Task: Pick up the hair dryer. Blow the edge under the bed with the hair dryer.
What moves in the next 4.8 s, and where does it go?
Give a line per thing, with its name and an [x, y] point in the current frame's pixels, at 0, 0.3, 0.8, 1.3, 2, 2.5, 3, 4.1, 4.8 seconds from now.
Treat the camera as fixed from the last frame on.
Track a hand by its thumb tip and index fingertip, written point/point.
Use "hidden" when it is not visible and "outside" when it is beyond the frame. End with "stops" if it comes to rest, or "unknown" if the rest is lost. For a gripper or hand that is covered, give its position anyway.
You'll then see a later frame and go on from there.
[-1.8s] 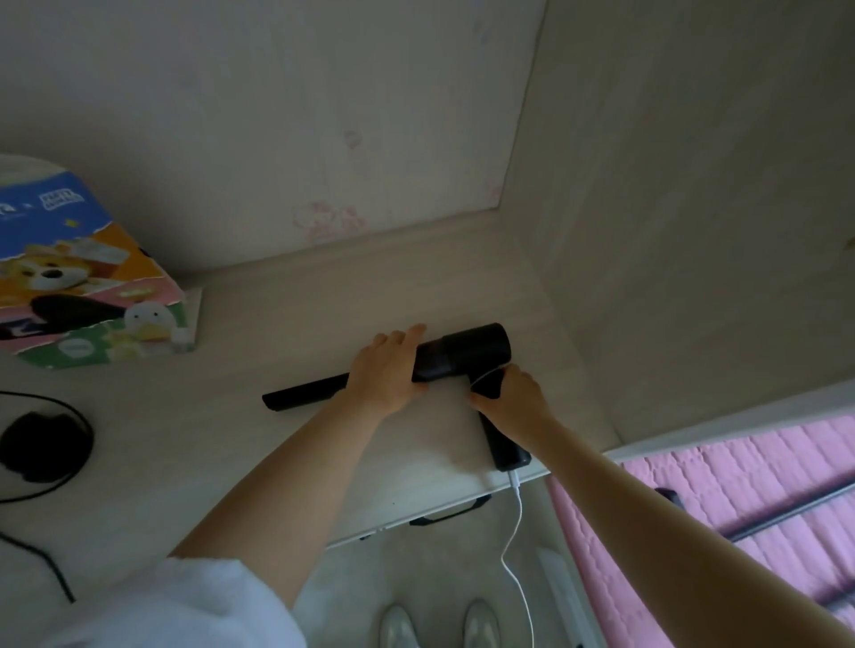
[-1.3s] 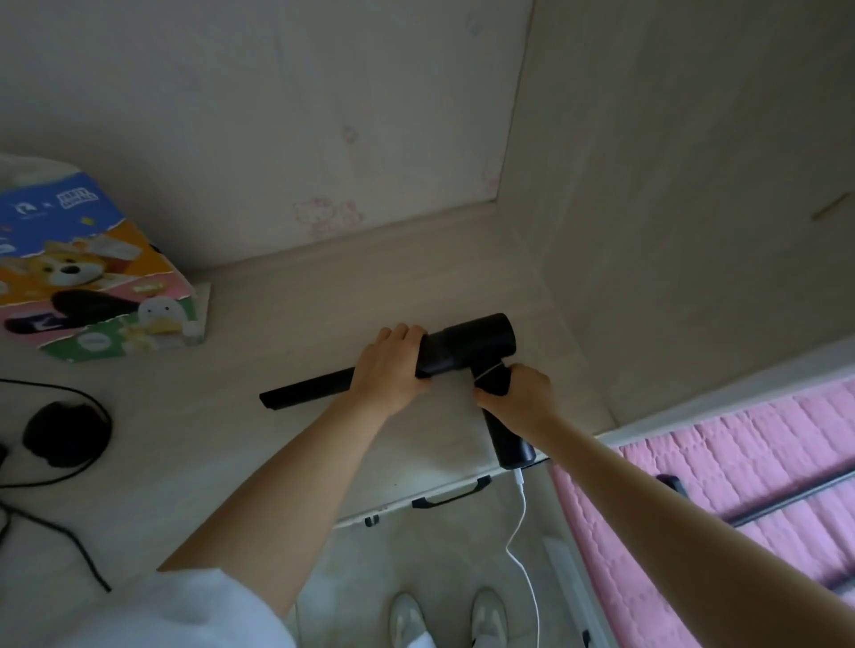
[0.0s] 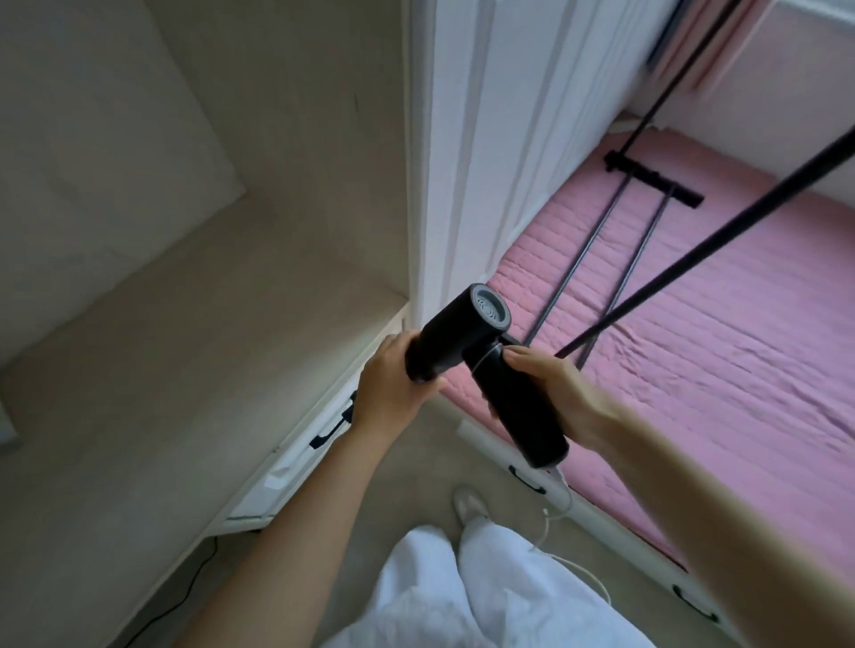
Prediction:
black hair dryer with narrow nozzle: [465, 341] [481, 345] [511, 361] [509, 401] [469, 438] [472, 440] [459, 436] [447, 435] [452, 429]
left hand: [437, 382]/[427, 349] [453, 380]/[446, 351] [486, 391]/[477, 361] [479, 423]/[491, 384] [470, 402]/[471, 387] [469, 400]/[470, 383] [467, 389]/[469, 371] stops
right hand: [503, 360]/[485, 367] [513, 362]/[501, 372] [513, 379]/[519, 386] [511, 420]/[514, 419] [471, 453]/[471, 445] [472, 454]/[470, 446] [459, 450]/[461, 444] [442, 446]/[446, 430] [447, 439]/[454, 422]

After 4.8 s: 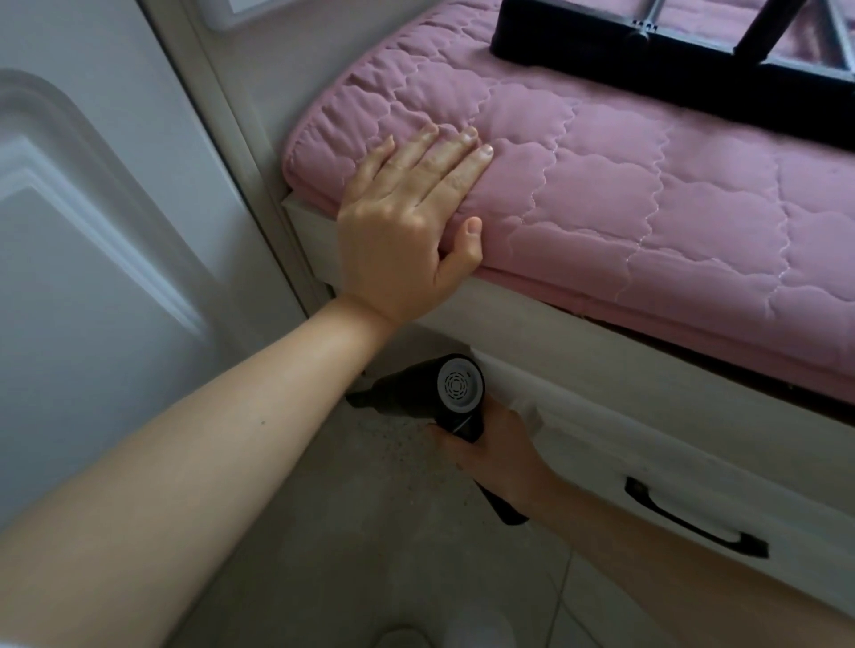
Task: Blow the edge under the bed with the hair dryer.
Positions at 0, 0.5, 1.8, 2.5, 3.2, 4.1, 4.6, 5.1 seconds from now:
black hair dryer with narrow nozzle: [441, 397] [449, 399] [448, 412] [444, 434] [451, 459] [470, 491] [481, 456] [470, 446]
right hand: [429, 426]/[444, 380] [435, 430]/[455, 378] [441, 449]/[450, 398] [442, 469]/[443, 417] [455, 501]/[453, 454] [495, 538]/[487, 508] [493, 501]/[484, 457] [477, 487]/[480, 454]

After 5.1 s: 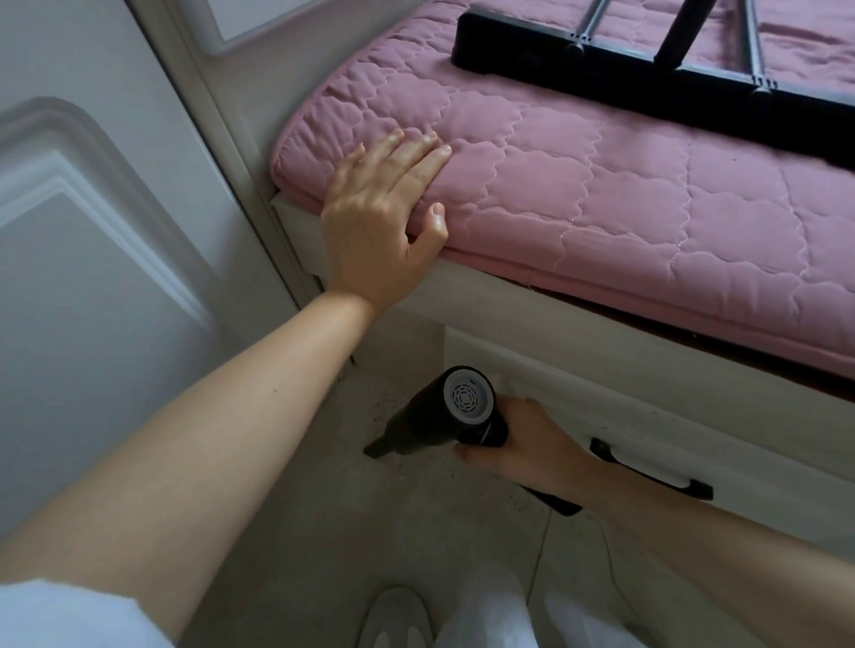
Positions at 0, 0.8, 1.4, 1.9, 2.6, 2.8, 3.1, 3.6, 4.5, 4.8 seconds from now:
black hair dryer with narrow nozzle: [448, 412] [448, 393] [445, 396] [454, 397] [463, 389] [476, 399] [483, 401] [478, 400] [460, 411] [473, 410]
left hand: [428, 197]/[437, 143] [428, 196]/[437, 142] [430, 196]/[437, 142] [429, 196]/[438, 142] [431, 192]/[438, 140] [464, 197]/[470, 145] [477, 213]/[481, 159] stops
right hand: [455, 447]/[457, 418] [450, 428]/[451, 393] [441, 431]/[451, 382] [450, 431]/[464, 383] [459, 423]/[472, 375] [474, 434]/[486, 386] [480, 437]/[487, 387] [478, 435]/[484, 387] [463, 447]/[461, 398] [476, 446]/[473, 395]

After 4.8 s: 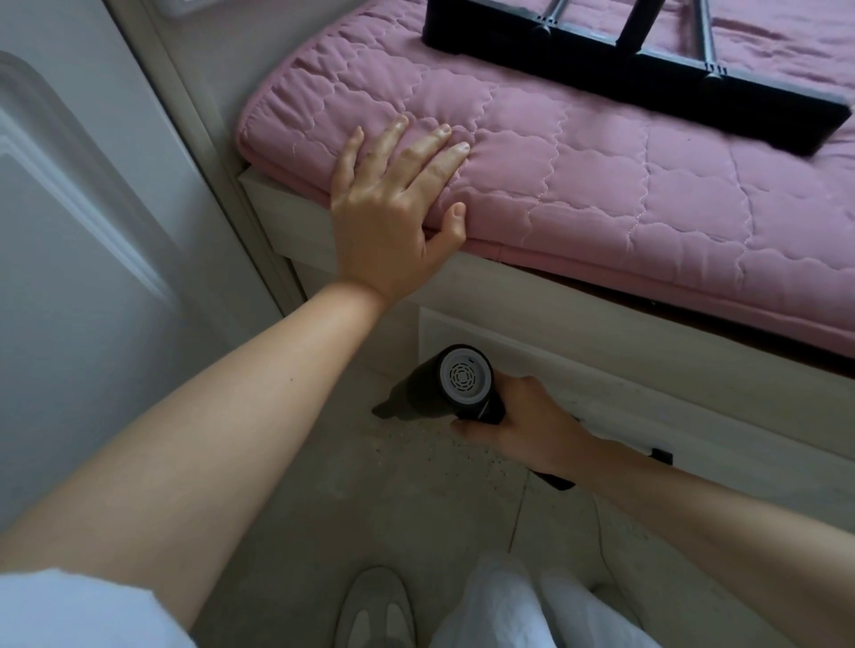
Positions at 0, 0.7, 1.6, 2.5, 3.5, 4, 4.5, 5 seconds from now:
black hair dryer with narrow nozzle: [448, 387] [460, 406] [493, 436] [502, 409] [494, 398] [511, 404] [510, 419] [547, 422]
left hand: [448, 188]/[451, 138] [447, 190]/[452, 138] [456, 184]/[456, 136] [496, 197]/[500, 144] [498, 194]/[499, 143] [495, 197]/[499, 145] [494, 199]/[499, 145] [549, 217]/[554, 165]
right hand: [451, 421]/[448, 373] [469, 445]/[465, 412] [515, 479]/[511, 456] [508, 450]/[499, 403] [497, 433]/[494, 385] [512, 439]/[512, 385] [513, 458]/[515, 401] [550, 461]/[547, 413]

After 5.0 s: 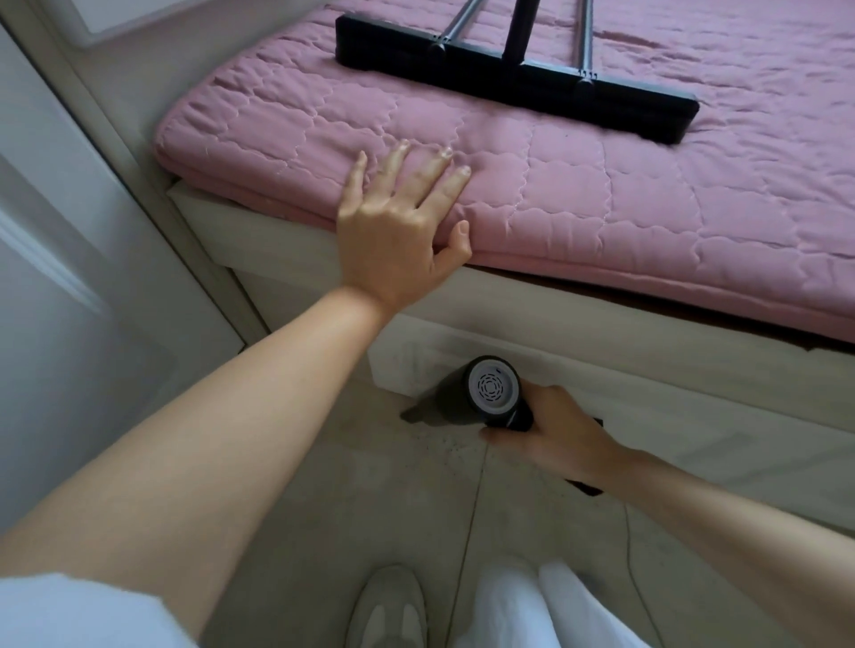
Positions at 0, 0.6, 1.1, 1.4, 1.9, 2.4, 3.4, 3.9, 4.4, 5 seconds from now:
black hair dryer with narrow nozzle: [476, 397] [481, 402] [479, 398] [474, 410] [477, 432] [475, 446] [516, 472] [523, 449] [516, 433] [516, 417]
left hand: [452, 209]/[454, 163] [452, 209]/[452, 163] [452, 207]/[452, 162] [450, 208]/[451, 162] [450, 207]/[449, 163] [448, 208]/[450, 164] [447, 211]/[451, 165] [467, 201]/[468, 160] [467, 211]/[471, 167] [468, 212]/[472, 169]
right hand: [481, 432]/[475, 389] [486, 438]/[480, 392] [487, 433]/[484, 406] [486, 449]/[478, 418] [493, 467]/[494, 448] [488, 484]/[484, 455] [546, 505]/[552, 490] [550, 487]/[545, 463] [532, 473]/[528, 451] [524, 455]/[520, 427]

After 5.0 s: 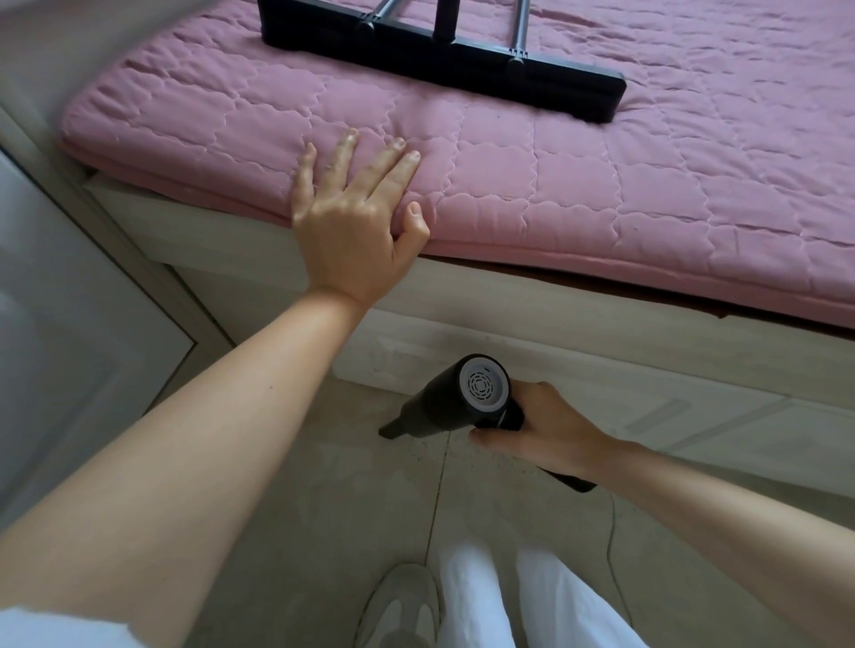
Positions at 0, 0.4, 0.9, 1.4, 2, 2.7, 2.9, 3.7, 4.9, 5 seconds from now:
black hair dryer with narrow nozzle: [464, 398] [459, 397] [449, 410] [441, 412] [481, 394] [479, 395] [481, 401] [488, 423] [545, 439] [545, 434]
left hand: [402, 196]/[404, 151] [398, 198]/[400, 154] [401, 196]/[403, 152] [402, 195]/[404, 153] [401, 196]/[403, 152] [401, 196]/[403, 152] [402, 196]/[404, 152] [435, 205]/[435, 150] [510, 214]/[507, 168] [509, 217]/[506, 171]
right hand: [471, 434]/[468, 407] [465, 434]/[459, 392] [456, 441]/[454, 391] [455, 442]/[453, 400] [487, 429]/[479, 383] [487, 431]/[478, 392] [493, 438]/[490, 409] [507, 462]/[503, 436] [567, 479]/[566, 458] [566, 476]/[561, 448]

